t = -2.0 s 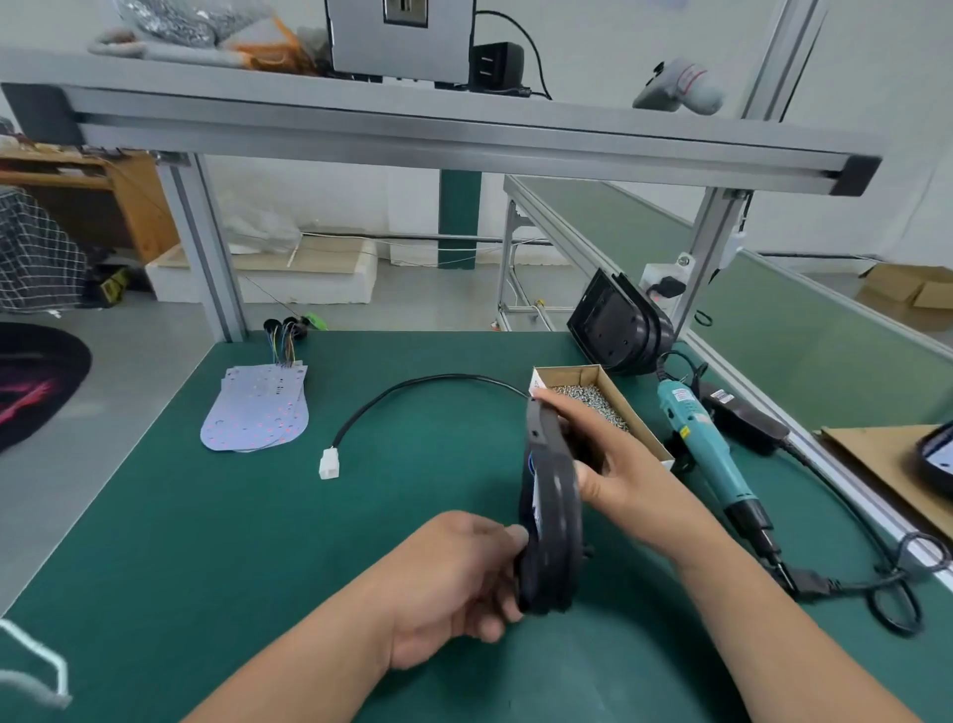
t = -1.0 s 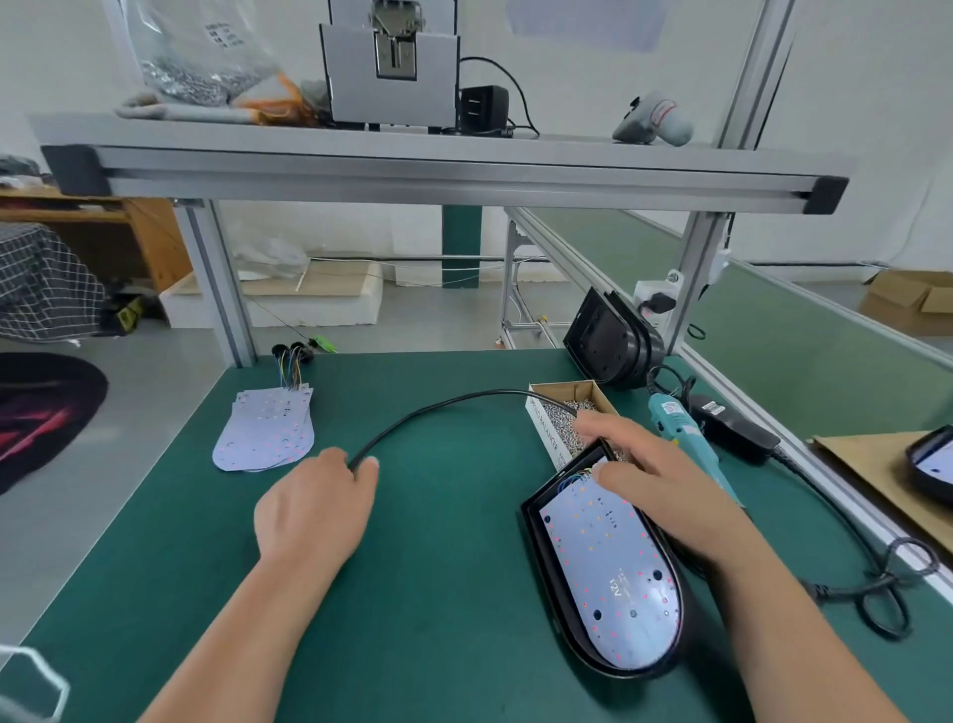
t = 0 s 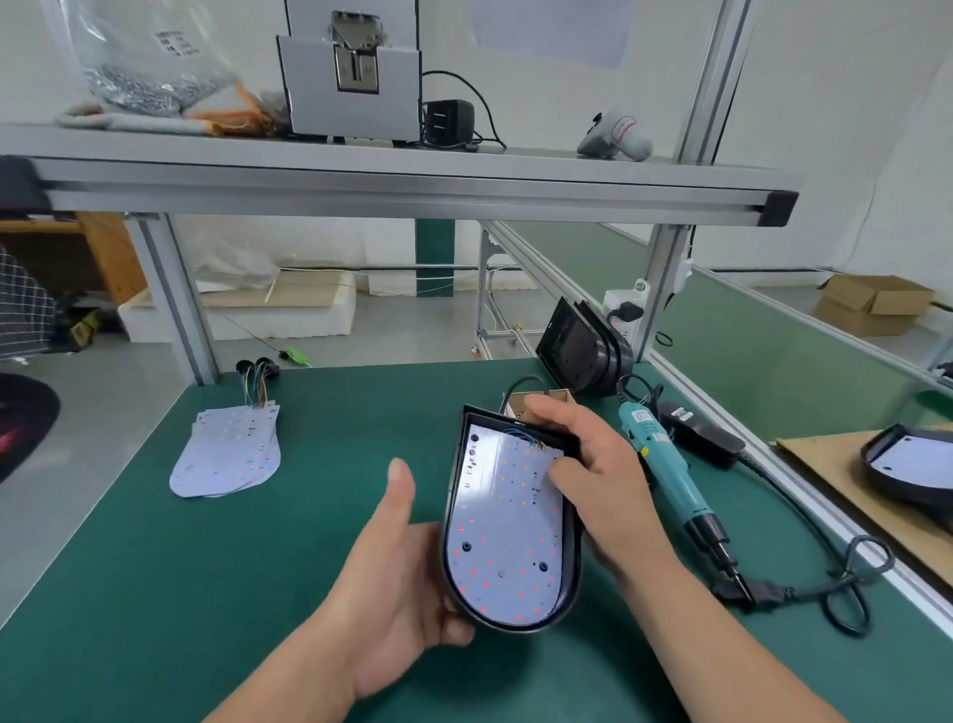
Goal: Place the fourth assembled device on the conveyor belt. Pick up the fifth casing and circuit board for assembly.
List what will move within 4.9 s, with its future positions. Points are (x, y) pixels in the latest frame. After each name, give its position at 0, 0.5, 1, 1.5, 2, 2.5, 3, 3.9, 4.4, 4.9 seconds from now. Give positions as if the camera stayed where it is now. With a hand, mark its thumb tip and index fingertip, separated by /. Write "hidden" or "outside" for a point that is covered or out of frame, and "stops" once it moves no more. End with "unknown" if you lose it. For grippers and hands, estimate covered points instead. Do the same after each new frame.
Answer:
assembled black lamp with LED board and cable: (511, 520) (513, 517) (596, 463) (881, 416) outside outside outside hidden hidden hidden
black plastic casing: (572, 347) (572, 347) (572, 347) (572, 347) (572, 347) (572, 347) (572, 347) (565, 346) (566, 347) (565, 322)
left hand: (430, 469)/(508, 542) (484, 541)/(513, 514) (441, 536)/(476, 527) (448, 544)/(469, 528) (477, 538)/(478, 546) (488, 538)/(494, 554) (479, 541)/(492, 543) (396, 498)/(400, 515) (346, 491)/(357, 496) (340, 493)/(351, 487)
right hand: (558, 473)/(532, 402) (530, 496)/(512, 466) (616, 444)/(603, 420) (905, 408)/(908, 391) outside outside outside (583, 333)/(599, 328) (609, 337)/(609, 338) (621, 327)/(622, 327)

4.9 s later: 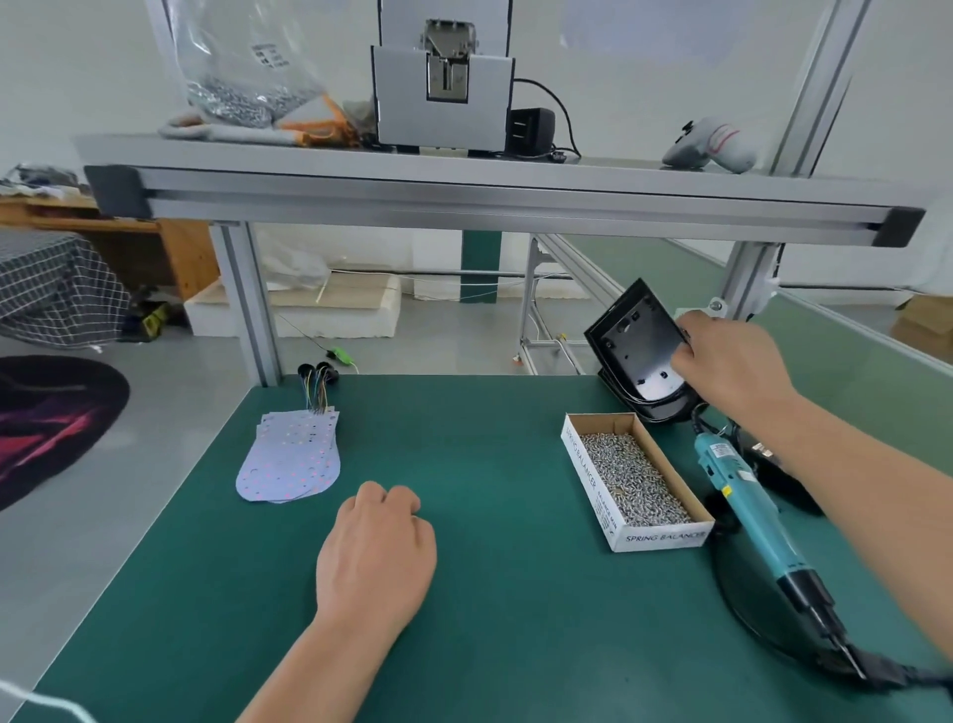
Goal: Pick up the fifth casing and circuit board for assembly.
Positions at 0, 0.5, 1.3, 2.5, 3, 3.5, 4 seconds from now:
black plastic casing: (640, 343) (561, 477) (509, 597) (396, 526) stops
white LED circuit board with cable: (292, 455) (292, 455) (292, 455) (318, 453) (327, 454) (332, 429) (349, 449)
second white LED circuit board: hidden hidden hidden hidden hidden (317, 440) (297, 451)
left hand: (402, 510)/(411, 503) (410, 500)/(410, 493) (440, 497)/(424, 537) (357, 472)/(365, 450) (354, 470)/(367, 451) (348, 470)/(352, 448) (350, 483)/(319, 448)
right hand: (703, 351)/(705, 351) (631, 487)/(613, 473) (557, 525)/(550, 505) (344, 393)/(346, 398) (361, 373)/(370, 388) (361, 372)/(360, 377) (361, 398)/(354, 386)

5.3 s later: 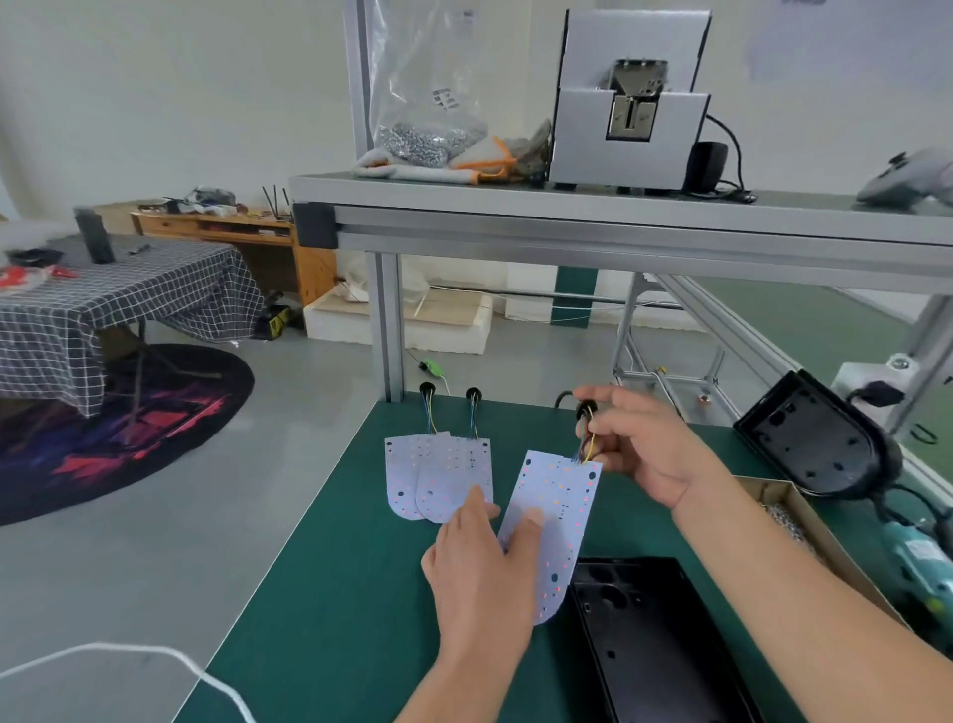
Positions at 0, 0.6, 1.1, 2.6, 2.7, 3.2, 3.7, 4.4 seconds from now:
black plastic casing: (658, 644) (658, 644) (658, 644) (658, 644) (658, 644) (658, 644) (658, 644) (703, 698)
white LED circuit board with cable: (551, 529) (595, 563) (585, 540) (608, 563) (616, 565) (630, 574) (633, 573) (677, 601)
left hand: (523, 505)/(501, 504) (566, 513)/(564, 525) (553, 497)/(587, 494) (548, 521)/(574, 518) (555, 522)/(579, 522) (560, 523)/(589, 525) (585, 524)/(599, 523) (627, 539)/(653, 542)
right hand: (590, 430)/(573, 402) (624, 440)/(604, 401) (610, 515)/(600, 539) (852, 553)/(837, 546) (873, 557)/(847, 556) (885, 579)/(857, 575) (722, 575)/(711, 570) (700, 580)/(692, 575)

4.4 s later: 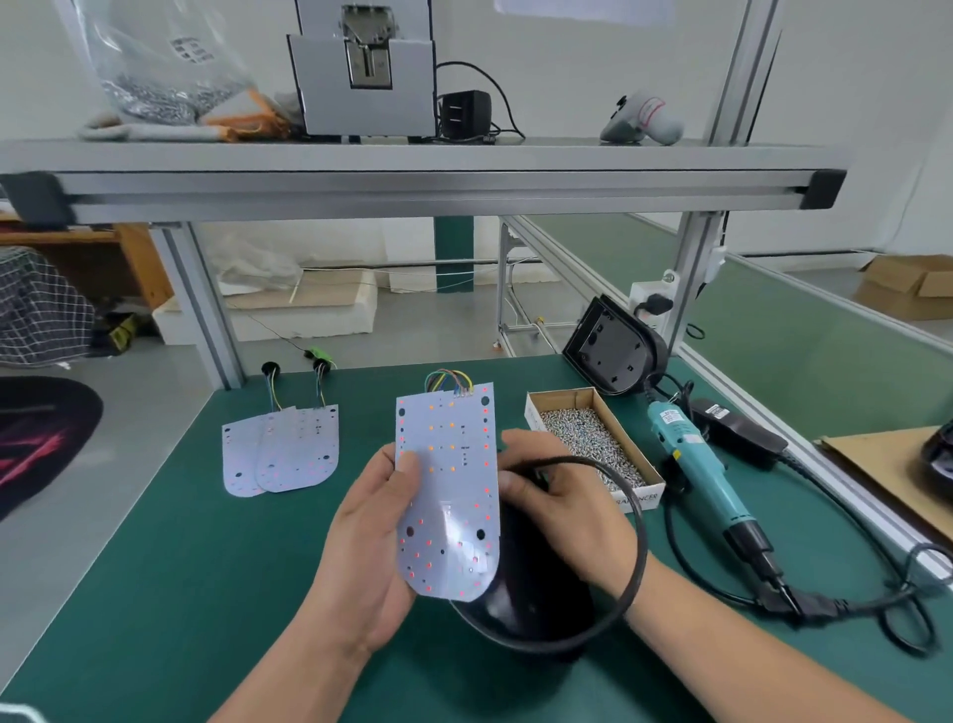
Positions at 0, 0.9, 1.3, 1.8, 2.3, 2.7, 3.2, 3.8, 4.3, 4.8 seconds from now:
black plastic casing: (529, 574) (485, 575) (488, 570) (498, 577) (580, 517) (554, 577) (544, 576) (585, 495) (553, 517) (555, 545)
white LED circuit board with cable: (448, 493) (471, 522) (482, 505) (489, 501) (581, 438) (543, 504) (542, 500) (612, 438) (588, 476) (573, 497)
left hand: (415, 455)/(443, 454) (443, 473)/(466, 476) (428, 476)/(429, 443) (455, 497)/(484, 510) (398, 494)/(400, 508) (383, 461)/(357, 495) (473, 547)/(488, 527) (425, 481)/(382, 508) (328, 459)/(313, 471) (487, 541)/(476, 526)
right hand: (495, 478)/(487, 475) (509, 462)/(495, 447) (514, 455)/(496, 449) (534, 446)/(507, 453) (613, 398)/(581, 387) (548, 440)/(528, 448) (556, 438)/(526, 442) (633, 392)/(608, 389) (601, 412)/(579, 422) (577, 428)/(553, 423)

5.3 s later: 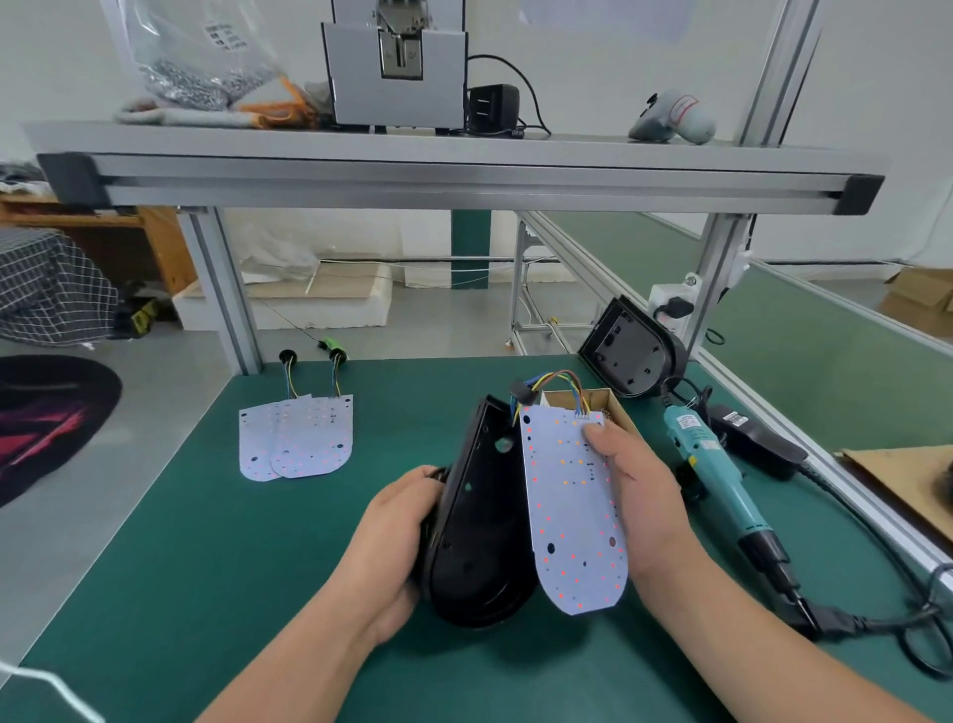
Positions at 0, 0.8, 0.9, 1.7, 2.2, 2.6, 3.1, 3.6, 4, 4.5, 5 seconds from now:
black plastic casing: (479, 517) (483, 516) (483, 513) (464, 504) (469, 509) (468, 514) (469, 519) (474, 518) (477, 518) (489, 497) (505, 513)
white LED circuit board with cable: (573, 508) (551, 529) (553, 530) (536, 546) (532, 559) (533, 562) (537, 569) (542, 563) (538, 562) (559, 561) (574, 547)
left hand: (458, 499)/(458, 506) (448, 442)/(492, 470) (449, 442)/(479, 476) (410, 441)/(440, 451) (438, 458)/(435, 417) (448, 466)/(430, 420) (443, 474)/(435, 426) (454, 470)/(442, 431) (448, 457)/(448, 430) (418, 445)/(436, 432) (455, 480)/(436, 433)
right hand: (584, 432)/(570, 432) (541, 425)/(548, 377) (533, 414)/(534, 367) (471, 442)/(481, 421) (464, 454)/(452, 429) (464, 442)/(466, 438) (456, 449)/(461, 451) (469, 447)/(469, 447) (474, 440)/(479, 441) (488, 458)/(450, 450) (500, 448)/(501, 403)

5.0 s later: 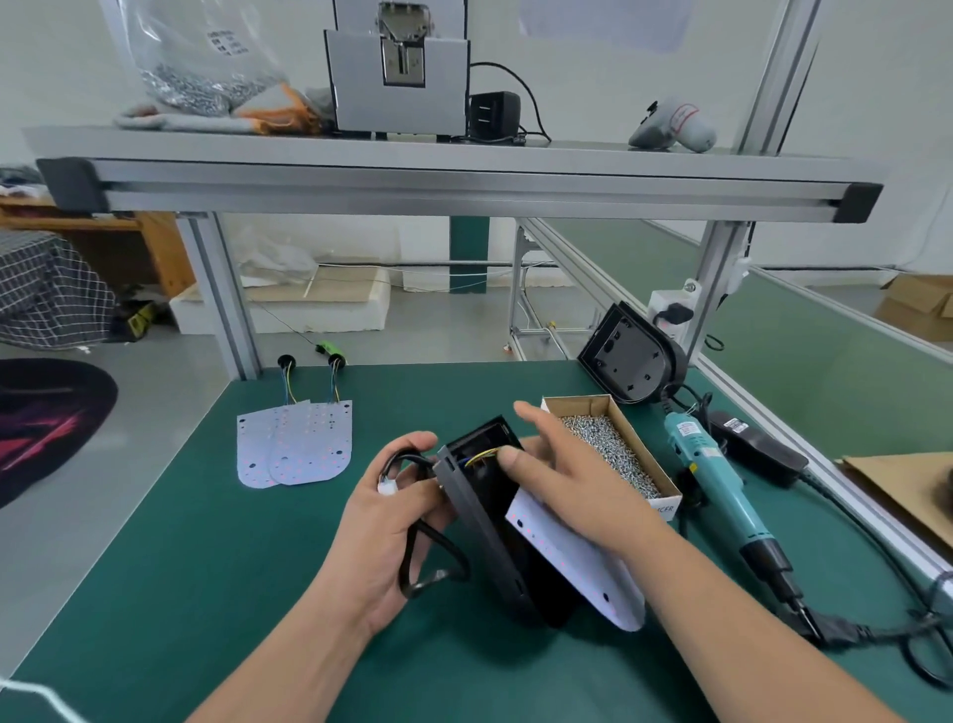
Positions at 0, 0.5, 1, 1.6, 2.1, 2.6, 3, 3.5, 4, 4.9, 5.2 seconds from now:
black plastic casing: (506, 522) (497, 538) (510, 510) (540, 479) (562, 435) (529, 452) (533, 479) (520, 490) (528, 497) (516, 498) (514, 496)
white LED circuit board with cable: (576, 556) (577, 557) (556, 542) (593, 527) (593, 499) (555, 514) (551, 527) (546, 546) (544, 506) (518, 501) (516, 499)
left hand: (456, 488)/(437, 440) (433, 506)/(434, 460) (436, 470)/(435, 438) (441, 466)/(429, 439) (441, 462)/(432, 432) (490, 564)/(509, 561) (462, 481)/(478, 456) (473, 497)/(486, 482) (505, 504)/(496, 491) (489, 509)/(481, 485) (488, 511)/(478, 483)
right hand: (501, 455)/(501, 410) (511, 447)/(520, 483) (539, 425)/(527, 442) (576, 418)/(572, 434) (604, 409)/(610, 426) (587, 420)/(583, 438) (556, 418)/(560, 400) (539, 438)/(552, 397) (544, 428)/(564, 438) (536, 439)/(565, 400) (537, 437)/(529, 417)

